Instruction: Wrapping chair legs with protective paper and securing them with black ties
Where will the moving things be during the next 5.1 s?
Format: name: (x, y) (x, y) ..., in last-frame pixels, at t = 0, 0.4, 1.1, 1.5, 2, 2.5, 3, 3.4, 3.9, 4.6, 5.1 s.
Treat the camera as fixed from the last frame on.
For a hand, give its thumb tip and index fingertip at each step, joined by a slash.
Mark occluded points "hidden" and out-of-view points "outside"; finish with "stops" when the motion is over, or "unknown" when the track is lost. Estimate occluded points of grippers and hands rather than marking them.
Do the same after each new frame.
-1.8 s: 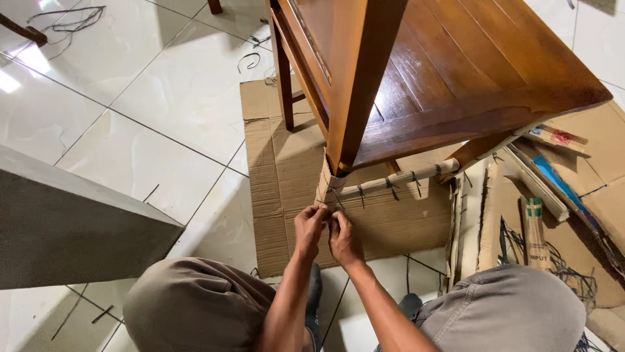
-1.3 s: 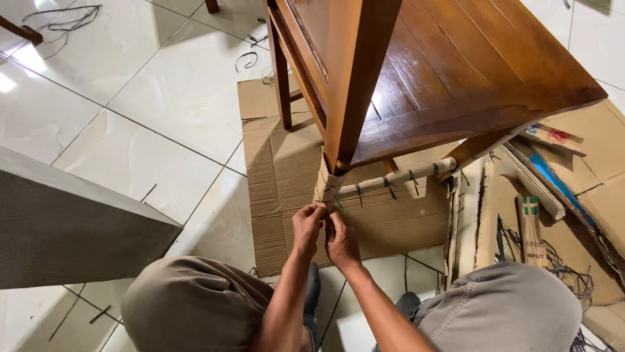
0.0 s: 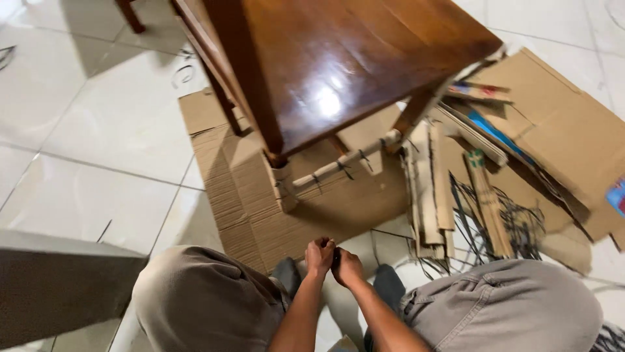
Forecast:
black plastic tie strip: (333, 246) (379, 257) (374, 251) (376, 253) (375, 247) (378, 240) (376, 243) (359, 231) (318, 247) (296, 228) (289, 190)
left hand: (333, 241)/(331, 242) (379, 251)/(375, 252) (366, 247)/(367, 245) (370, 251)/(368, 252) (375, 253)/(371, 251) (380, 238)/(376, 238) (373, 232)/(372, 236) (348, 218)/(348, 223) (307, 227)/(307, 229) (266, 211)/(268, 211) (265, 165)/(273, 170)
right hand: (335, 262)/(336, 257) (376, 268)/(377, 267) (381, 269)/(380, 263) (383, 266)/(378, 263) (403, 267)/(410, 255) (382, 255)/(377, 250) (381, 254)/(378, 254) (364, 238)/(364, 241) (322, 252)/(322, 250) (322, 240)/(323, 242) (314, 197)/(315, 199)

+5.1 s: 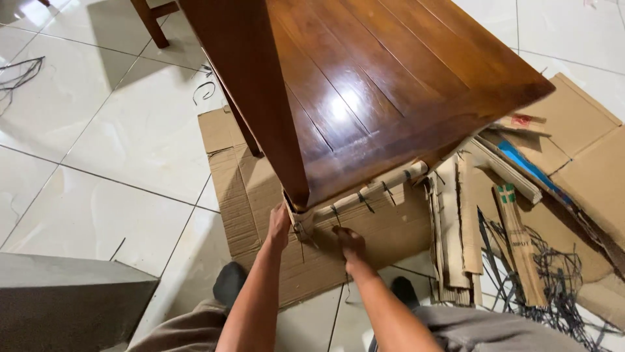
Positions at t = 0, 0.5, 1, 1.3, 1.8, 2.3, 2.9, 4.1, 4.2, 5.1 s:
black plastic tie strip: (311, 221) (303, 229) (302, 234) (298, 236) (300, 245) (299, 249) (295, 245) (292, 236) stops
left hand: (287, 197)/(294, 200) (297, 216)/(297, 213) (279, 210)/(285, 216) (285, 238)/(281, 234) (296, 248)/(297, 247) (297, 256)/(298, 255) (299, 257)/(298, 255) (288, 244)/(288, 237) (284, 238)/(285, 235) (291, 246)/(291, 237)
right hand: (335, 228)/(336, 229) (322, 228)/(320, 231) (322, 229)/(317, 228) (325, 246)/(324, 254) (307, 259)/(307, 261) (299, 268)/(302, 262) (297, 246)/(299, 241) stops

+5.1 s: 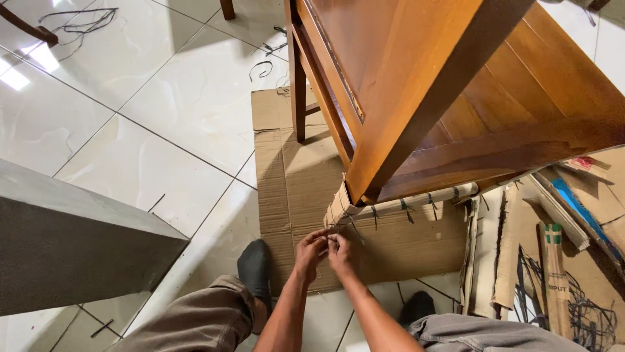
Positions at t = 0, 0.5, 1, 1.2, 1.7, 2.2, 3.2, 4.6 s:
left hand: (326, 241)/(327, 232) (320, 238)/(319, 234) (315, 222)/(316, 221) (316, 220)/(316, 219) (329, 239)/(328, 240) (330, 247)/(329, 243) (322, 235)/(322, 236) (325, 231)/(326, 234)

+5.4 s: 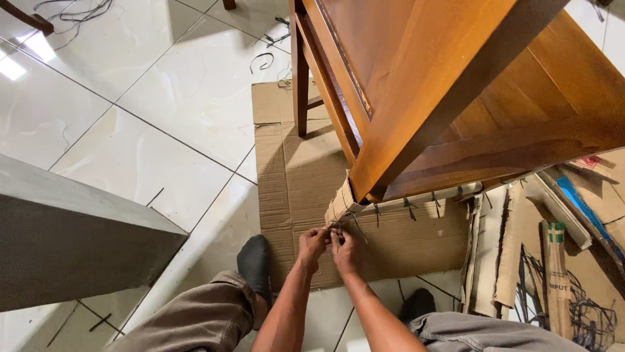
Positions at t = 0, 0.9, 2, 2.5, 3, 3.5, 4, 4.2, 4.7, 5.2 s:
right hand: (331, 232)/(331, 233) (333, 235)/(331, 232) (329, 234)/(333, 234) (328, 234)/(327, 233) (329, 234)/(328, 235) (335, 238)/(335, 240) (337, 244)/(336, 245) (336, 246)/(335, 248) (334, 250)/(336, 247) (332, 252)/(332, 249)

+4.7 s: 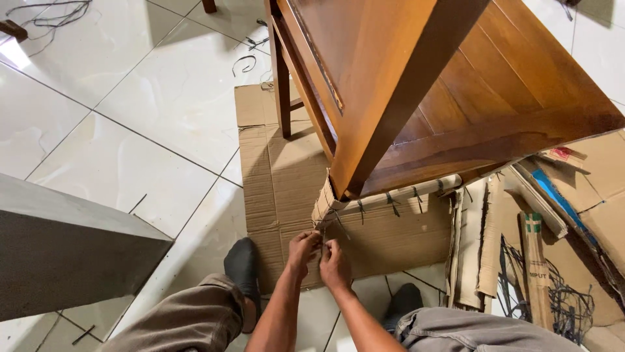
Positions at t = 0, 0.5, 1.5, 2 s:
left hand: (316, 233)/(318, 235) (316, 232)/(318, 235) (317, 237)/(318, 240) (305, 233)/(304, 232)
right hand: (325, 249)/(326, 245) (323, 251)/(323, 248) (323, 264)/(323, 260) (331, 274)/(334, 264)

